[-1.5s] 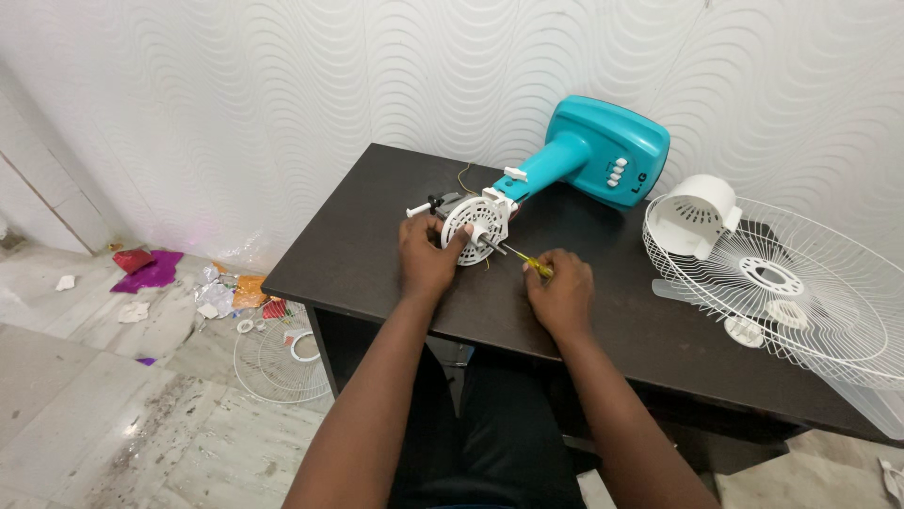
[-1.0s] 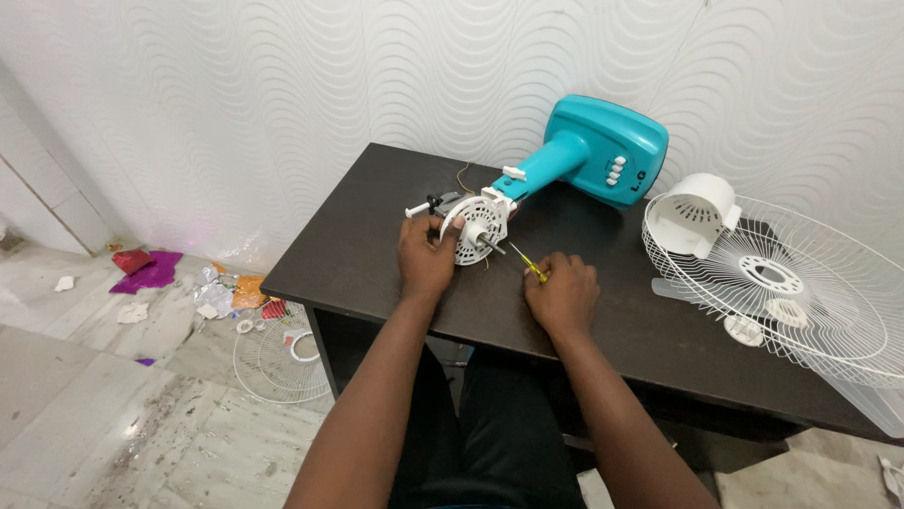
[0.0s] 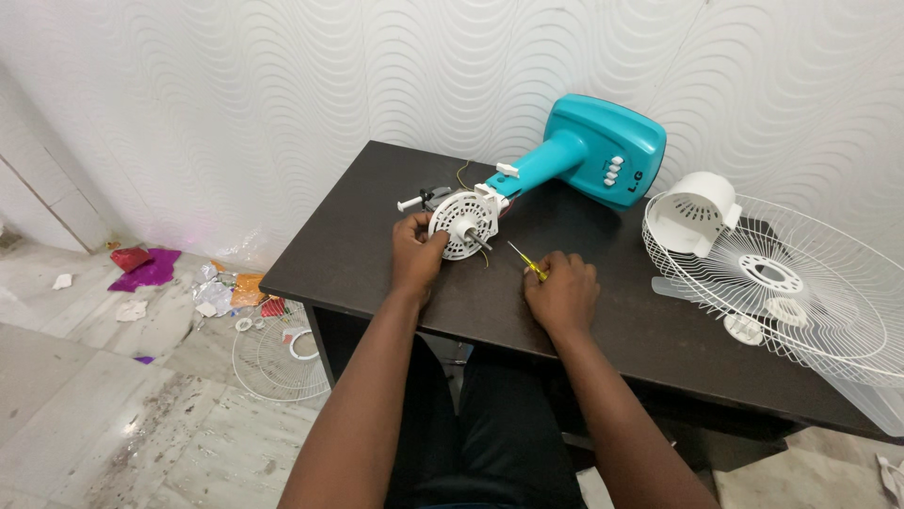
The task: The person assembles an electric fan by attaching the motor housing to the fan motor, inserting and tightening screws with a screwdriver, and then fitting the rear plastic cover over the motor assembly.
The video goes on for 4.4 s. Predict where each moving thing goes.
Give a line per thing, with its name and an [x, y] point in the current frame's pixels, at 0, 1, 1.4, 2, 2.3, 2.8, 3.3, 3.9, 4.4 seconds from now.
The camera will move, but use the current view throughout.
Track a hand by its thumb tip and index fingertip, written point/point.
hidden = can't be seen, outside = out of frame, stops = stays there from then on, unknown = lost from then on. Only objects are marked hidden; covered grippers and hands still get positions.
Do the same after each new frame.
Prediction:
yellow screwdriver: [531, 264] [534, 258] [544, 263] [545, 268] [551, 277] stops
white plastic motor cover: [694, 212] [694, 212] [694, 212] [694, 212] [694, 212] [694, 212] [692, 209] [711, 188] [608, 179]
right hand: [529, 274]/[544, 270] [527, 262]/[539, 256] [534, 272]/[548, 269] [541, 269]/[550, 271] [589, 243]/[598, 245] [678, 226]/[698, 212] [680, 237]/[708, 227] [720, 187]/[748, 177] [633, 167]/[648, 153]

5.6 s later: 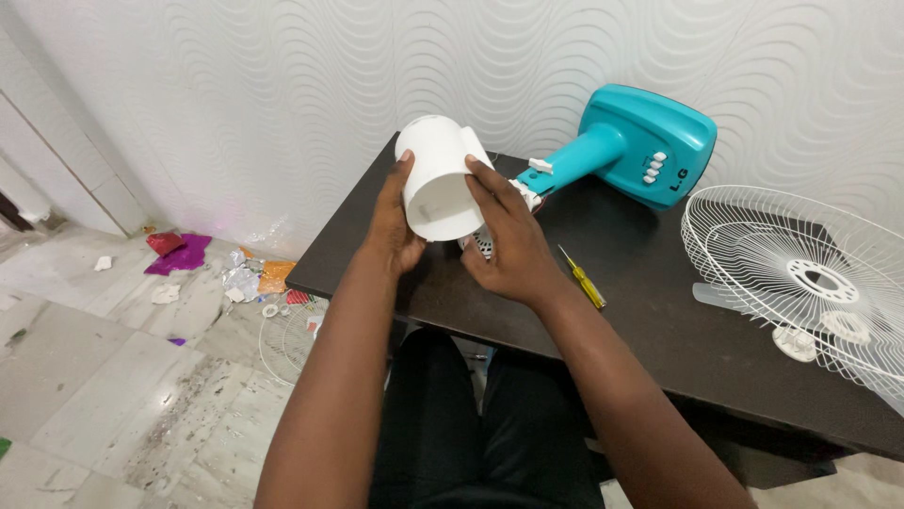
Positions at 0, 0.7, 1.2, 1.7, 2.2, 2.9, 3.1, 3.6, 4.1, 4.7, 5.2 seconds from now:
white plastic motor cover: [442, 177] [401, 193] [396, 195] [393, 196] [396, 203] [390, 199] [387, 199] [398, 197] [415, 200] [430, 199] [434, 199]
left hand: [400, 152]/[428, 166] [363, 182]/[380, 185] [363, 178]/[375, 197] [347, 181]/[378, 185] [360, 179]/[372, 190] [351, 178]/[358, 187] [350, 175]/[362, 182] [367, 168]/[369, 185] [397, 180]/[364, 199] [409, 189]/[384, 201] [424, 190]/[380, 198]
right hand: [469, 244]/[465, 176] [517, 221]/[537, 196] [527, 210]/[542, 213] [530, 180]/[517, 193] [525, 176]/[508, 186] [499, 202]/[499, 206] [501, 207]/[498, 209] [512, 182]/[509, 184] [508, 190]/[504, 192] stops

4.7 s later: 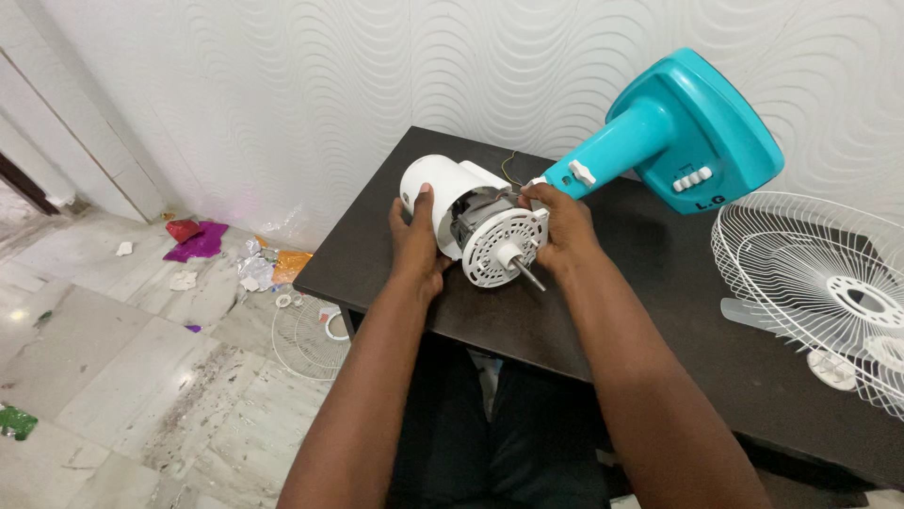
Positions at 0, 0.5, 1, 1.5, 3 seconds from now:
white plastic motor cover: [446, 198] [451, 199] [468, 200] [478, 204] [473, 196]
left hand: [425, 186]/[398, 198] [440, 188]/[394, 195] [458, 195]/[409, 198] [471, 198]/[425, 200] [466, 180]/[442, 186]
right hand: [528, 190]/[532, 188] [524, 191]/[529, 192] [538, 177]/[540, 179] [542, 177]/[540, 180] [540, 161]/[533, 177]

